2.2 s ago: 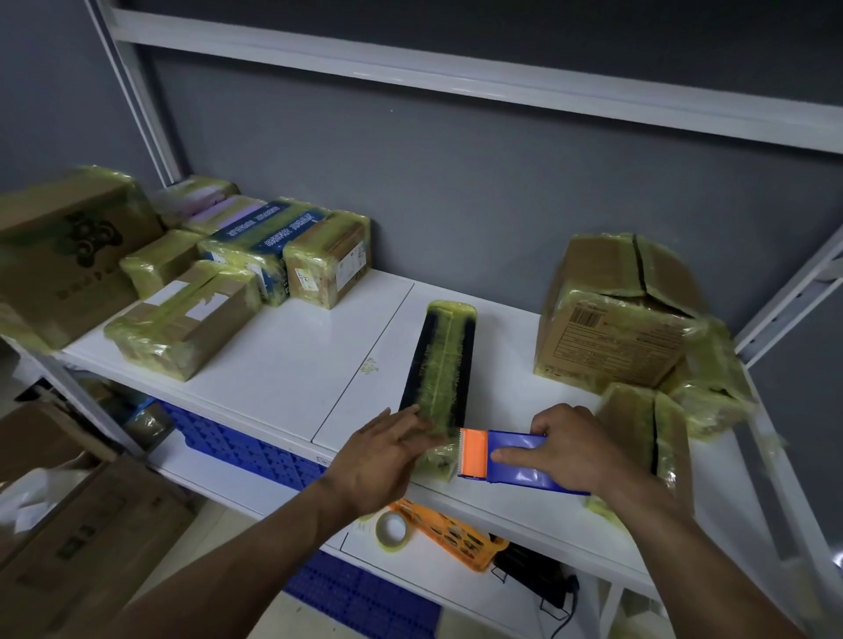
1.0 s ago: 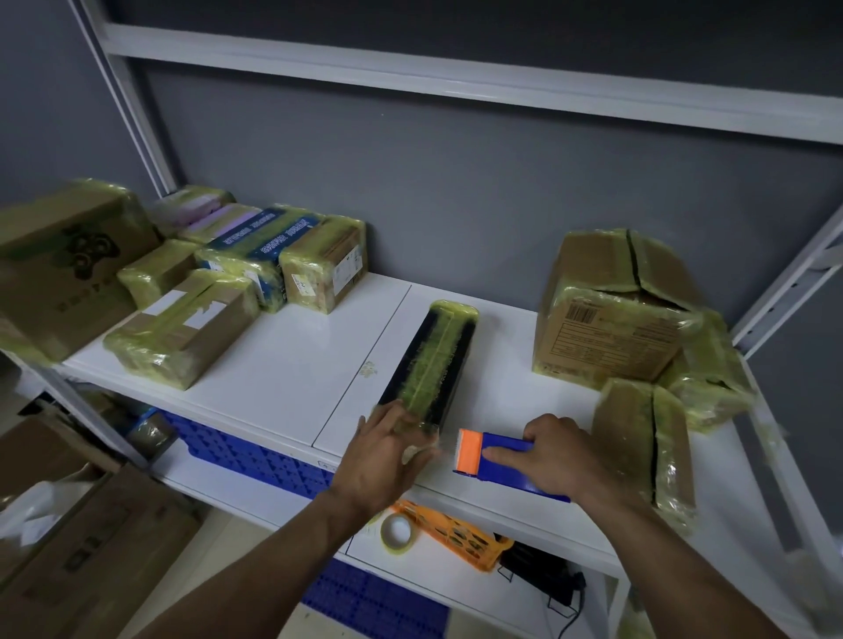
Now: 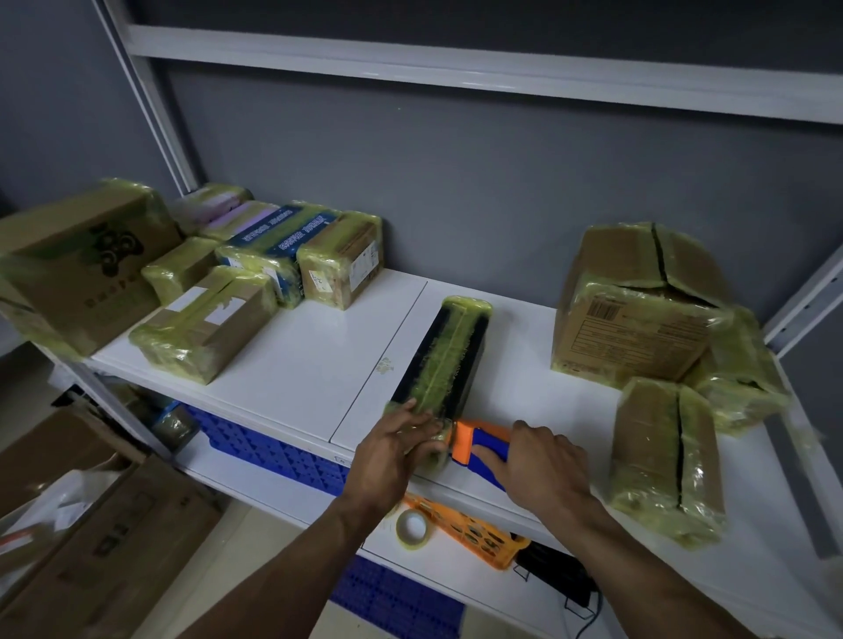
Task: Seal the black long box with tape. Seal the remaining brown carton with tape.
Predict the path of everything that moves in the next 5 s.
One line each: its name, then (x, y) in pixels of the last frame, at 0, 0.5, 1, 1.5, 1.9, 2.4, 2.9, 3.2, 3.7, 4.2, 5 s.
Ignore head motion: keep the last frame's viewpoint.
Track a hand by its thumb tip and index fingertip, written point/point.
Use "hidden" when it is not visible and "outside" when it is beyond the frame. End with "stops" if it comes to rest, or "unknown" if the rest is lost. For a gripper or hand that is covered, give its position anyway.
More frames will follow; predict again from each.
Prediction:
long black box: (443, 373) (448, 372) (439, 364) (361, 370) (341, 361) (286, 334) (268, 338) stops
blue and orange tape dispenser: (490, 453) (516, 416) (500, 404) (444, 387) (416, 369) (356, 364) (411, 371) (543, 348) (727, 338) (720, 312) (610, 280)
brown carton with white shipping label: (637, 307) (637, 307) (637, 307) (637, 307) (637, 307) (637, 307) (637, 307) (637, 307) (626, 305) (580, 302) (491, 312)
left hand: (436, 447)/(442, 426) (458, 429)/(395, 382) (429, 420)/(409, 389) (342, 408)/(334, 383) (335, 422)/(318, 409) (271, 378)/(254, 353) (339, 381)/(343, 349) (474, 336)/(479, 301) (619, 290)/(627, 258) (529, 273)/(545, 277) (516, 322)/(482, 266)
right hand: (475, 442)/(517, 446) (508, 405)/(547, 422) (497, 386)/(529, 419) (441, 370)/(461, 391) (412, 350)/(437, 376) (350, 343)/(376, 369) (408, 341)/(427, 386) (517, 342)/(539, 359) (702, 326)/(710, 358) (709, 293)/(709, 325) (595, 269)/(601, 288)

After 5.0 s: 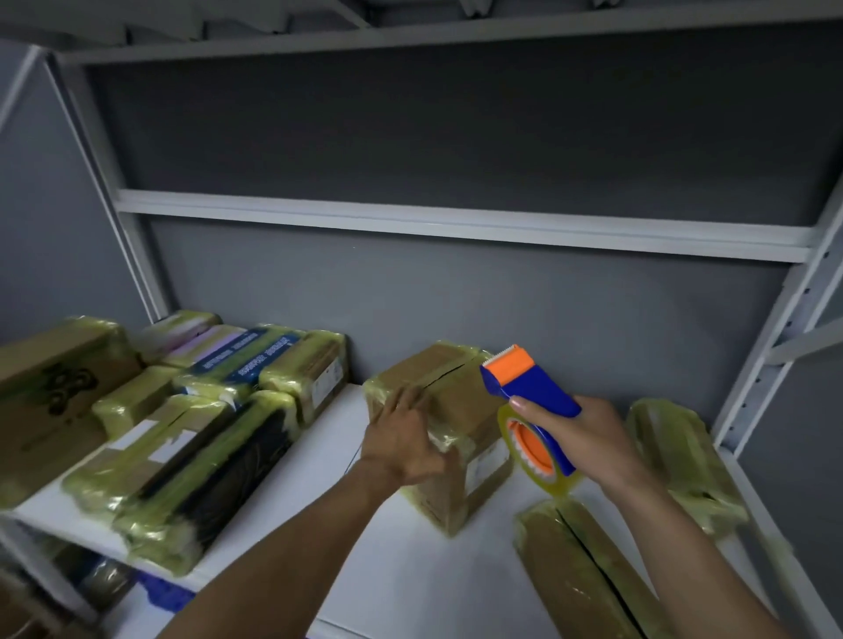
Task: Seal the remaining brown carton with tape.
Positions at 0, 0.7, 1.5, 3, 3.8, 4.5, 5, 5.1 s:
blue and orange tape dispenser: (533, 410) (439, 403) (424, 413) (435, 405) (428, 416) (431, 420) (430, 429) (432, 431)
brown carton with white shipping label: (444, 432) (438, 496) (425, 515) (434, 518) stops
left hand: (459, 449)/(427, 390) (397, 530)/(392, 429) (377, 555)/(375, 443) (360, 377)/(368, 381) (276, 431)/(282, 437) (300, 465)/(297, 471) (346, 487)/(346, 493) (347, 483)/(345, 491)
right hand: (516, 401)/(529, 416) (417, 389)/(451, 417) (402, 390)/(438, 417) (414, 376)/(442, 404) (376, 400)/(435, 402) (374, 421)/(430, 394) (372, 421)/(433, 402) (376, 422)/(437, 405)

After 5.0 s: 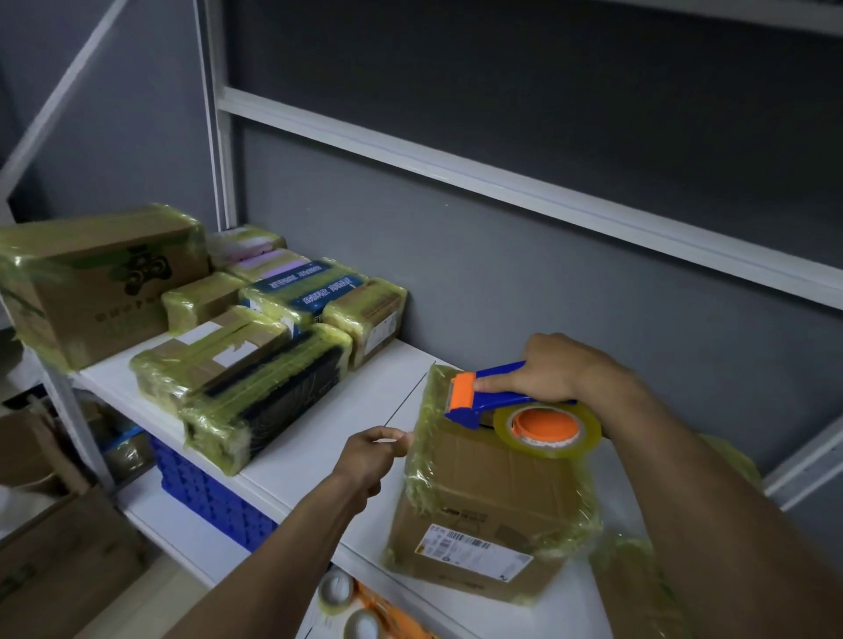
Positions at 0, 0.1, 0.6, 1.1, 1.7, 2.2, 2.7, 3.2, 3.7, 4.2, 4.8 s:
blue and orange tape dispenser: (522, 407) (523, 409) (529, 412) (530, 406) (528, 402) (551, 411) (488, 394) (490, 395) (516, 399) (483, 390) (501, 400)
brown carton with white shipping label: (490, 490) (490, 490) (496, 492) (497, 494) (485, 491) (493, 495) (442, 475) (439, 474) (440, 474) (416, 465) (423, 467)
left hand: (409, 438)/(404, 444) (412, 435)/(405, 442) (438, 417)/(455, 445) (434, 424)/(457, 388) (419, 417)/(438, 383) (425, 418)/(451, 389) (395, 393)/(410, 357) (432, 419)/(415, 369) (435, 421)/(414, 369) (403, 400)/(393, 353) (435, 411)/(417, 369)
right hand: (470, 383)/(523, 381) (472, 385)/(526, 385) (507, 372)/(529, 382) (522, 363)/(541, 378) (537, 366)/(529, 392) (546, 375)/(554, 398) (489, 347)/(497, 386) (496, 356)/(492, 384) (517, 357)/(518, 383) (473, 345)/(482, 379) (500, 359)/(499, 388)

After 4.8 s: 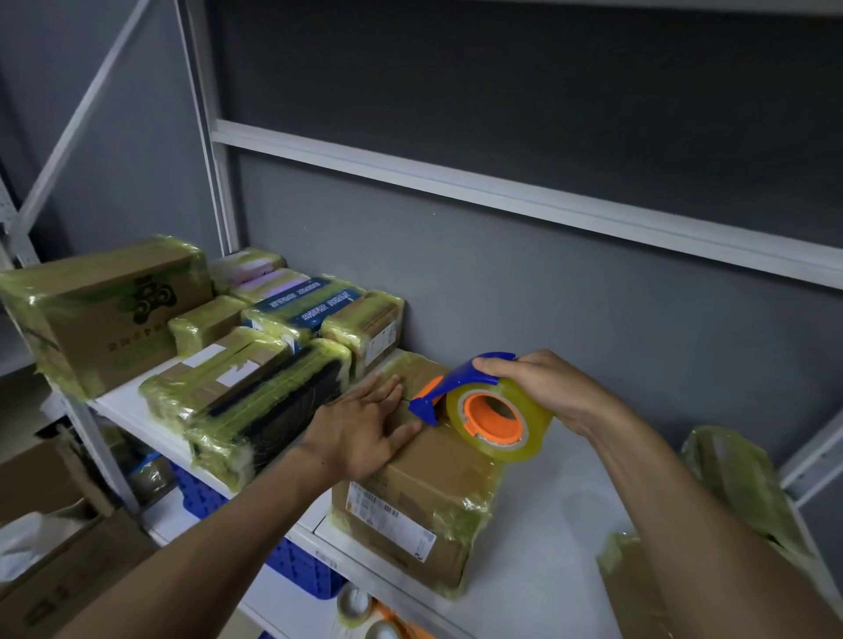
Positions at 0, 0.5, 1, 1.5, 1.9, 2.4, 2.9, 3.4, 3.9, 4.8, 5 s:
blue and orange tape dispenser: (482, 403) (517, 414) (495, 409) (497, 412) (516, 427) (504, 434) (517, 445) (526, 462) (519, 453) (513, 489) (509, 493)
brown carton with white shipping label: (416, 474) (421, 476) (408, 463) (407, 462) (408, 459) (403, 448) (406, 449) (409, 449) (414, 433) (420, 425) (421, 426)
left hand: (420, 418)/(405, 378) (422, 421)/(409, 379) (406, 398)/(417, 372) (417, 408)/(428, 382) (417, 406)/(427, 381) (432, 426)/(434, 378) (438, 423)/(432, 383) (459, 460)/(453, 392) (444, 443)/(453, 384) (441, 433)/(466, 388) (437, 454)/(464, 390)
right hand: (476, 363)/(483, 392) (503, 373)/(515, 401) (486, 363)/(490, 393) (494, 371)/(494, 400) (508, 382)/(516, 416) (502, 390)/(494, 406) (521, 393)/(511, 408) (533, 420)/(517, 434) (531, 414)/(512, 425) (529, 481)/(512, 494) (502, 455)/(502, 495)

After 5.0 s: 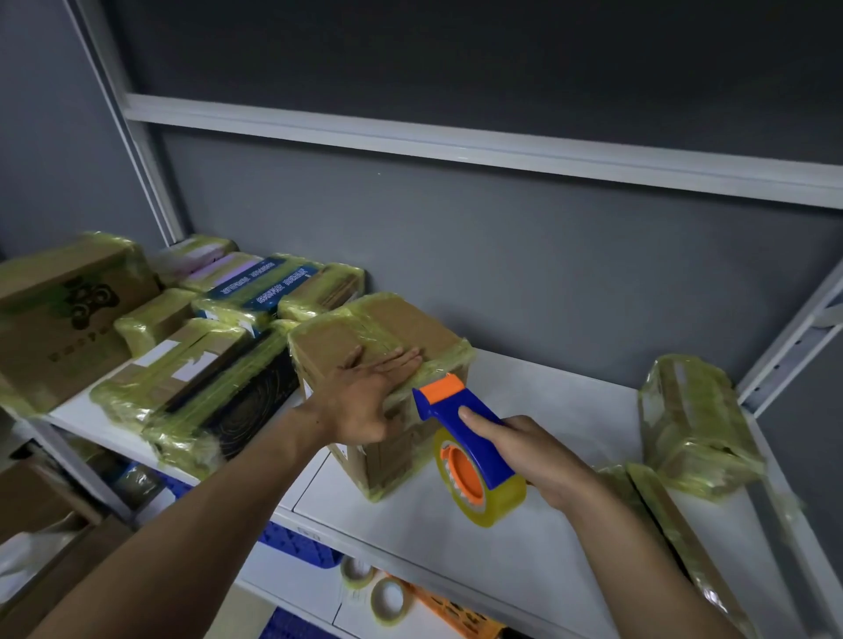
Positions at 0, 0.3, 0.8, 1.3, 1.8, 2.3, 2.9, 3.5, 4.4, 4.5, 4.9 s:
blue and orange tape dispenser: (470, 445) (470, 442) (490, 473) (500, 489) (488, 503) (469, 481) (458, 476) (455, 464) (503, 471) (506, 472) (506, 483)
brown carton with white shipping label: (379, 393) (381, 389) (382, 386) (384, 384) (385, 385) (384, 385) (384, 385) (384, 385) (385, 387) (385, 386) (447, 398)
left hand: (397, 417)/(421, 351) (398, 398)/(420, 349) (398, 396)/(420, 349) (399, 395)/(420, 349) (440, 398)/(424, 352) (422, 385)/(421, 357) (423, 392)/(418, 356) (421, 386)/(420, 354) (412, 408)/(391, 366) (396, 409)/(385, 371) (435, 425)/(432, 381)
right hand: (459, 409)/(465, 448) (460, 409)/(468, 446) (483, 439)/(485, 473) (494, 452)/(497, 484) (479, 466)/(483, 499) (456, 454)/(462, 486) (444, 436)/(465, 476) (434, 426)/(458, 457) (493, 441)/(508, 481) (499, 446)/(509, 481) (506, 471)/(510, 493)

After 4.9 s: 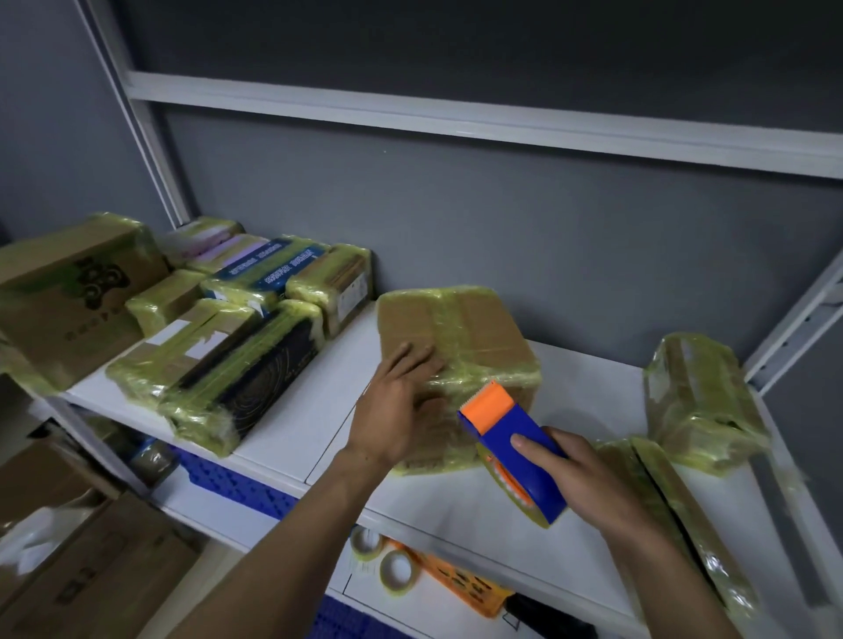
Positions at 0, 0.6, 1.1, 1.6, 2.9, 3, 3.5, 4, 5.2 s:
blue and orange tape dispenser: (514, 452) (509, 467) (500, 466) (484, 465) (464, 373) (460, 371) (456, 366) (469, 366) (511, 374)
left hand: (444, 398)/(441, 356) (448, 403)/(454, 412) (445, 418)/(447, 421) (415, 405)/(423, 409) (354, 372)/(350, 369) (358, 374)/(353, 372) (383, 376)/(383, 375) (390, 385)/(398, 363) (408, 393)/(422, 365)
right hand: (514, 440)/(517, 462) (504, 464)/(510, 476) (499, 461)/(500, 465) (479, 464)/(484, 468) (422, 380)/(501, 366) (418, 382)/(493, 363) (411, 380)/(486, 360) (428, 377)/(497, 357) (477, 383)/(547, 358)

